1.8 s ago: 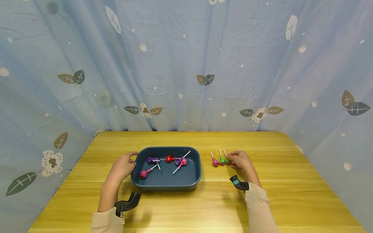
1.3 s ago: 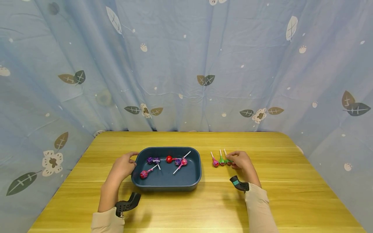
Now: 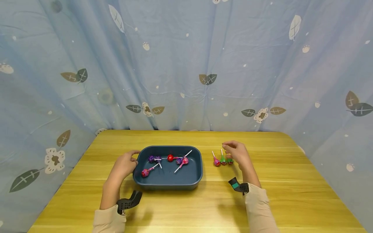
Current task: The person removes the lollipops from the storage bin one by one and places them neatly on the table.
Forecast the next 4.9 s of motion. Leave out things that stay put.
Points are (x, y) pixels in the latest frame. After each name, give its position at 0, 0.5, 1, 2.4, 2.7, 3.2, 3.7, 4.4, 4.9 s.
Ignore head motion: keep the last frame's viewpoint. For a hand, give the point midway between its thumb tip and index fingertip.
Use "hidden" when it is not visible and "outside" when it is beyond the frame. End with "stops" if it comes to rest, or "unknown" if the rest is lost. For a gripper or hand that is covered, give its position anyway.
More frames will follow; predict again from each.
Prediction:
pink lollipop: (146, 173) (146, 173) (146, 173) (146, 173) (146, 173) (146, 172) (150, 178) (151, 178) (155, 176)
right hand: (222, 145) (208, 146) (191, 149) (150, 169) (150, 168) (149, 171) (145, 177) (146, 178) (151, 174)

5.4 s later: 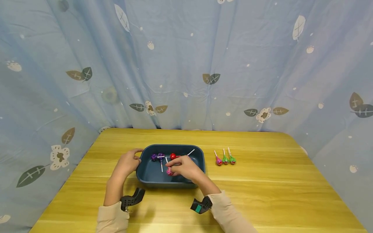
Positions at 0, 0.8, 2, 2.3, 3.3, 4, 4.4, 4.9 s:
pink lollipop: (170, 171) (193, 163) (222, 149) (232, 147) (239, 156) (239, 159) stops
right hand: (166, 169) (191, 160) (222, 145) (232, 143) (238, 152) (237, 155) stops

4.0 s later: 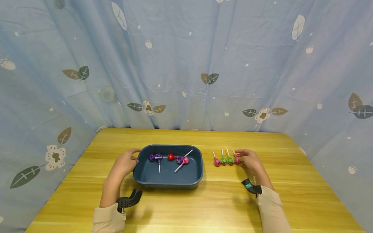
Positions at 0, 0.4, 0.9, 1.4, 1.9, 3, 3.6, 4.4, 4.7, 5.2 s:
right hand: (236, 156) (235, 155) (236, 155) (236, 151) (229, 147) (185, 149) (165, 154) (159, 158) (158, 160) (157, 162)

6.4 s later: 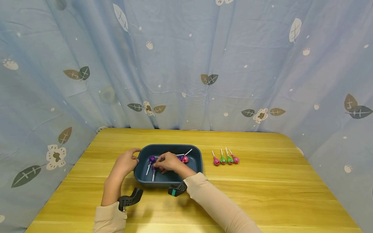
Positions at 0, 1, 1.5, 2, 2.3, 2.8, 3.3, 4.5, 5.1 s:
purple lollipop: (155, 166) (158, 167) (162, 166) (168, 163) (173, 160) (186, 155) (195, 151) (222, 147) (236, 149)
right hand: (152, 166) (154, 167) (158, 166) (165, 162) (171, 158) (185, 153) (195, 149) (222, 144) (235, 147)

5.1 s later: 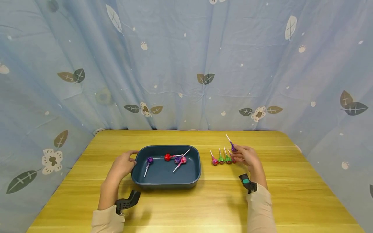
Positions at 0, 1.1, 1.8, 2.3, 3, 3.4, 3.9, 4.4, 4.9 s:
purple lollipop: (234, 148) (241, 158) stops
right hand: (233, 147) (240, 158) (239, 158) (240, 159) (241, 149) (231, 143) (206, 144) (177, 148) (158, 153)

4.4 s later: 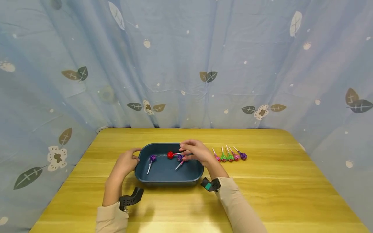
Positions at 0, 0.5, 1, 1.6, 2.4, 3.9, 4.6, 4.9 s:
purple lollipop: (153, 158) (153, 158) (153, 158) (153, 158) (150, 159) (163, 154) (180, 149) (189, 147)
right hand: (179, 146) (161, 151) (154, 154) (149, 155) (146, 157) (161, 152) (179, 147) (189, 144)

